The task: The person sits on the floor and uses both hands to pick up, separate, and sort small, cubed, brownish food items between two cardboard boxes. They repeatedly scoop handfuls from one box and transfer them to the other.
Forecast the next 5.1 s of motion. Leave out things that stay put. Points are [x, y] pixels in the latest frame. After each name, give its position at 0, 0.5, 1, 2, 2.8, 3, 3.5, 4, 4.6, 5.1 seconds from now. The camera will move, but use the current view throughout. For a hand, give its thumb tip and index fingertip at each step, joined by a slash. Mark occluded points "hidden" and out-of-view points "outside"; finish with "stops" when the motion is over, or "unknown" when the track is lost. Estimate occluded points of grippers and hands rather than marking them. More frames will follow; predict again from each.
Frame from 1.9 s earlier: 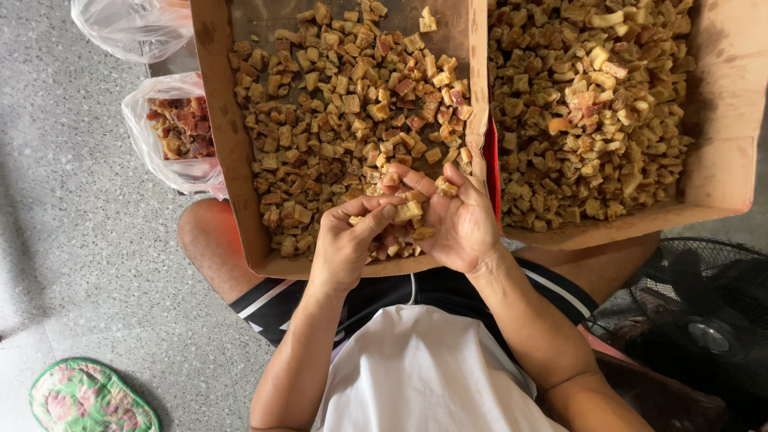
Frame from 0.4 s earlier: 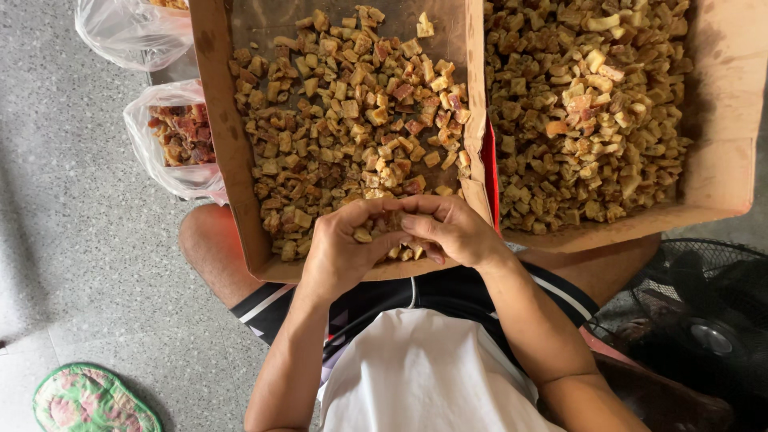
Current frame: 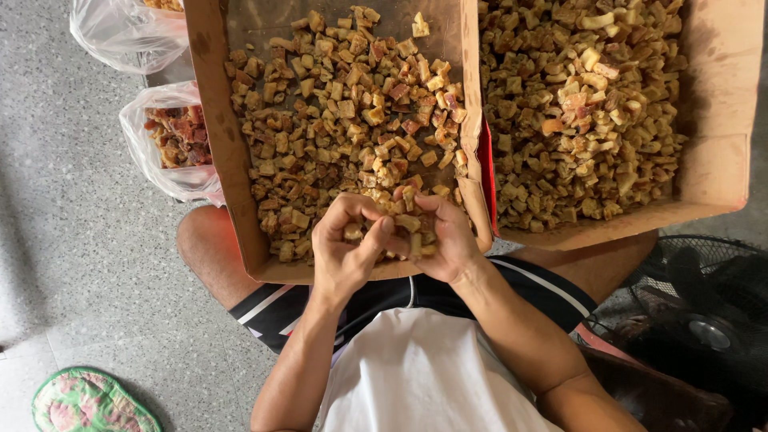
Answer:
handful of brown food cubes: [406, 228] [387, 220] [580, 142] hidden hidden hidden hidden hidden hidden hidden
handful of brown food cubes: hidden hidden hidden hidden [407, 211] [417, 210] [410, 206] [408, 204] [387, 214] [389, 222]
left hand: [388, 219]/[377, 219] [287, 254]/[322, 215] [305, 191]/[290, 172] [327, 175]/[316, 140] [334, 194]/[349, 175] [346, 197]/[361, 175] [321, 197]/[350, 179] [355, 218]/[360, 190] [362, 217]/[361, 194] [334, 197]/[354, 187]
right hand: [420, 194]/[399, 194] [408, 186]/[387, 185] [611, 121]/[605, 101] [339, 168]/[350, 140] [449, 168]/[401, 169] [446, 168]/[398, 169] [439, 166]/[395, 159] [445, 167]/[410, 159] [386, 208]/[379, 204] [418, 198]/[373, 179]

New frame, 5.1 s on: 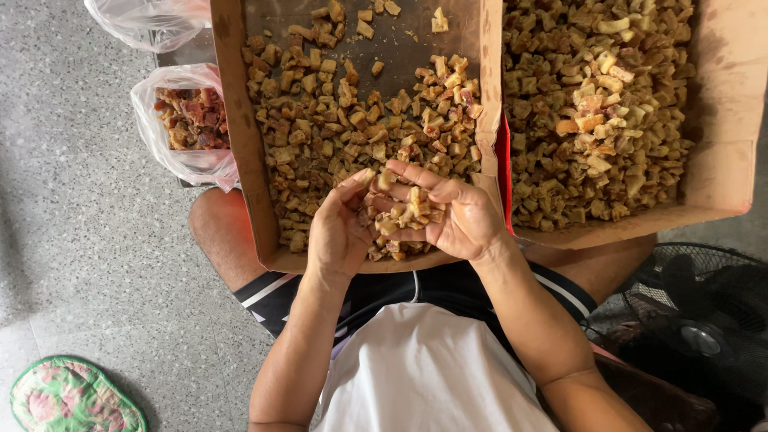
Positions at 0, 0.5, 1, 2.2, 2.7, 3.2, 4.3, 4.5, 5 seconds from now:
handful of brown food cubes: [403, 209] [404, 207] [411, 202] [621, 102] hidden hidden hidden hidden hidden
handful of brown food cubes: hidden hidden hidden hidden hidden [374, 188] [407, 207] stops
left hand: [347, 183]/[367, 174] [364, 184]/[369, 179] [393, 214]/[380, 182] [416, 230]/[385, 161] [367, 186]/[349, 167] [353, 190]/[355, 180] [388, 208]/[393, 174] [391, 209]/[400, 184] [390, 215]/[390, 194]
right hand: [435, 184]/[389, 165] [441, 173]/[399, 169] [448, 167]/[406, 164] [574, 114]/[592, 92] [399, 215]/[423, 145] [398, 209]/[391, 171] [450, 208]/[430, 192] [420, 217]/[408, 204] [444, 198]/[423, 201]

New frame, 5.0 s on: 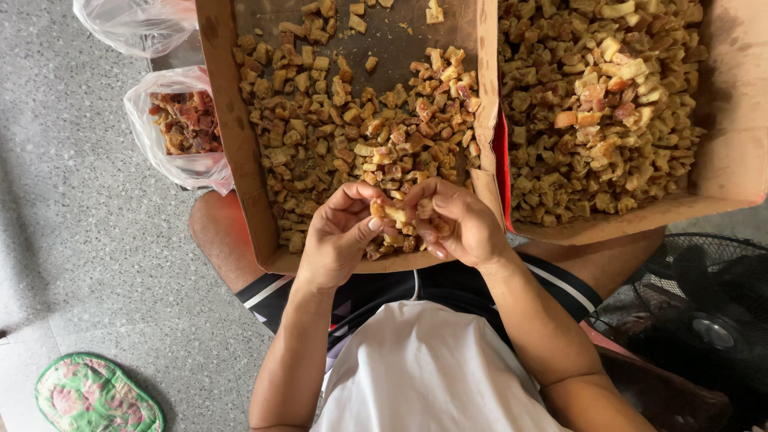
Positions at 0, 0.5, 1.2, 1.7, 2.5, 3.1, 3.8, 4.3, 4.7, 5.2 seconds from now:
handful of brown food cubes: [397, 215] [398, 212] [513, 169] hidden hidden hidden hidden hidden hidden hidden
handful of brown food cubes: hidden hidden hidden hidden [399, 175] [408, 198] [407, 199] [405, 197] [408, 200] [398, 204]
left hand: [379, 218]/[379, 196] [381, 220]/[380, 189] [378, 209]/[362, 173] [390, 184]/[351, 139] [315, 167]/[359, 151] [334, 178]/[374, 162] [333, 196]/[371, 158] [322, 188]/[374, 163] [333, 181]/[383, 154] [333, 189]/[360, 154]
right hand: [434, 198]/[414, 202] [432, 202]/[416, 201] [519, 172]/[510, 158] [409, 237]/[421, 148] [461, 136]/[426, 126] [468, 154]/[436, 154] [457, 164]/[422, 152] [466, 169]/[434, 147] [474, 160]/[441, 152] [450, 174]/[419, 171]

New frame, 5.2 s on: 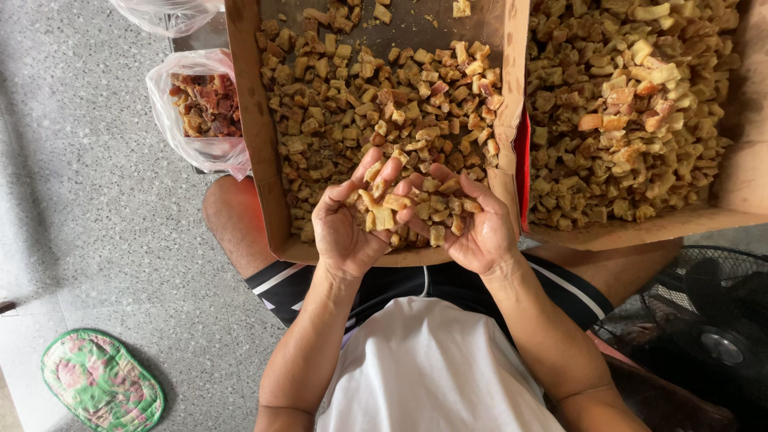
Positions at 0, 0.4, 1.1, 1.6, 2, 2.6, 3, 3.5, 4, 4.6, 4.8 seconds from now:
handful of brown food cubes: [413, 202] [414, 211] [547, 154] hidden hidden hidden hidden hidden hidden hidden hidden
handful of brown food cubes: hidden hidden hidden hidden hidden [412, 167] [432, 185] [427, 191] [428, 195] [422, 215] [421, 211]
left hand: [348, 182]/[378, 148] [362, 195]/[395, 175] [400, 205]/[405, 186] [410, 238]/[396, 165] [398, 118]/[370, 84] [368, 154]/[388, 156] [356, 184]/[381, 161] [335, 181]/[379, 166] [359, 198]/[364, 190] [388, 202]/[389, 191] [362, 194]/[356, 180]
right hand: [468, 174]/[436, 168] [441, 180]/[410, 182] [592, 132]/[586, 132] [592, 115]/[633, 77] [425, 137]/[422, 59] [442, 135]/[420, 134] [483, 144]/[447, 132] [482, 146]/[439, 138] [475, 151]/[428, 145] [454, 173]/[406, 172] [454, 174]/[411, 168]

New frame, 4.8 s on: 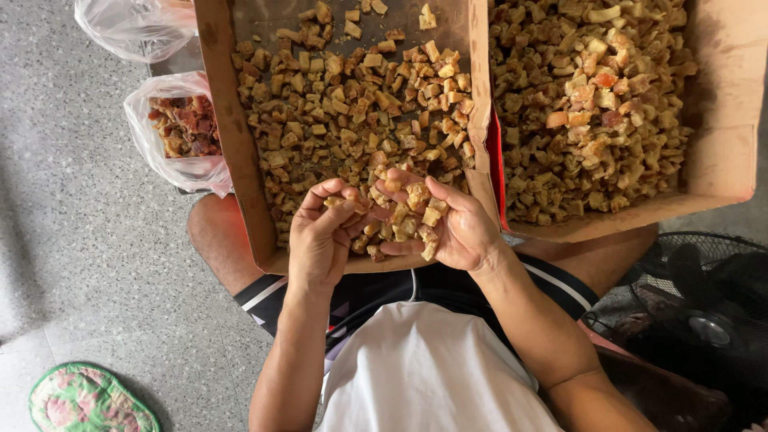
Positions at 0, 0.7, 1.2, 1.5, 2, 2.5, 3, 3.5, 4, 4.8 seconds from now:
handful of brown food cubes: [406, 214] [413, 212] [599, 77] hidden hidden hidden hidden hidden hidden hidden
handful of brown food cubes: hidden hidden hidden hidden [394, 181] [408, 196] [417, 200] [419, 202] [406, 208] [399, 206]
left hand: [347, 200]/[341, 188] [410, 221]/[416, 204] [384, 233]/[359, 196] [396, 200]/[369, 159] [354, 162]/[373, 158] [319, 188]/[353, 169] [324, 186]/[356, 172] [358, 193]/[364, 183] [367, 204]/[382, 204] [383, 210]/[381, 207]
right hand: [435, 176]/[393, 173] [420, 173]/[401, 184] [586, 87]/[613, 50] [415, 255]/[434, 165] [418, 154]/[399, 156] [466, 152]/[417, 149] [460, 158]/[415, 153] [453, 166]/[408, 159] [442, 174]/[399, 172] [408, 200]/[407, 188]

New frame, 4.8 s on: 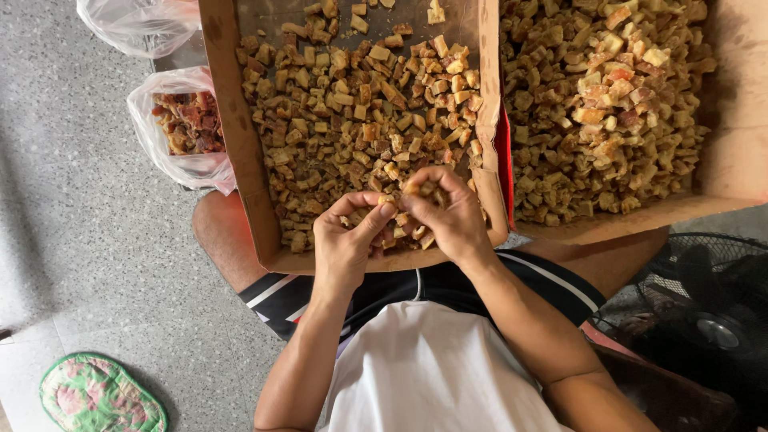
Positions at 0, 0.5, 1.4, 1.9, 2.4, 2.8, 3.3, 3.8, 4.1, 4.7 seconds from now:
handful of brown food cubes: [402, 203] [453, 182] hidden hidden hidden hidden hidden hidden hidden hidden
handful of brown food cubes: hidden hidden hidden hidden [381, 174] [403, 199] [406, 201] [406, 207] [406, 214] [414, 210]
left hand: [386, 207]/[384, 204] [410, 230]/[411, 200] [324, 101]/[289, 71] [370, 213]/[338, 166] [339, 168]/[354, 150] [314, 192]/[345, 168] [314, 187]/[355, 169] [323, 186]/[363, 172] [333, 198]/[361, 177] [378, 195]/[391, 180]
right hand: [412, 197]/[411, 185] [477, 150]/[463, 153] [368, 68]/[399, 19] [397, 236]/[410, 142] [419, 154]/[400, 146] [464, 148]/[427, 145] [461, 156]/[422, 156] [464, 158]/[419, 156] [456, 169]/[421, 166] [435, 174]/[416, 183]

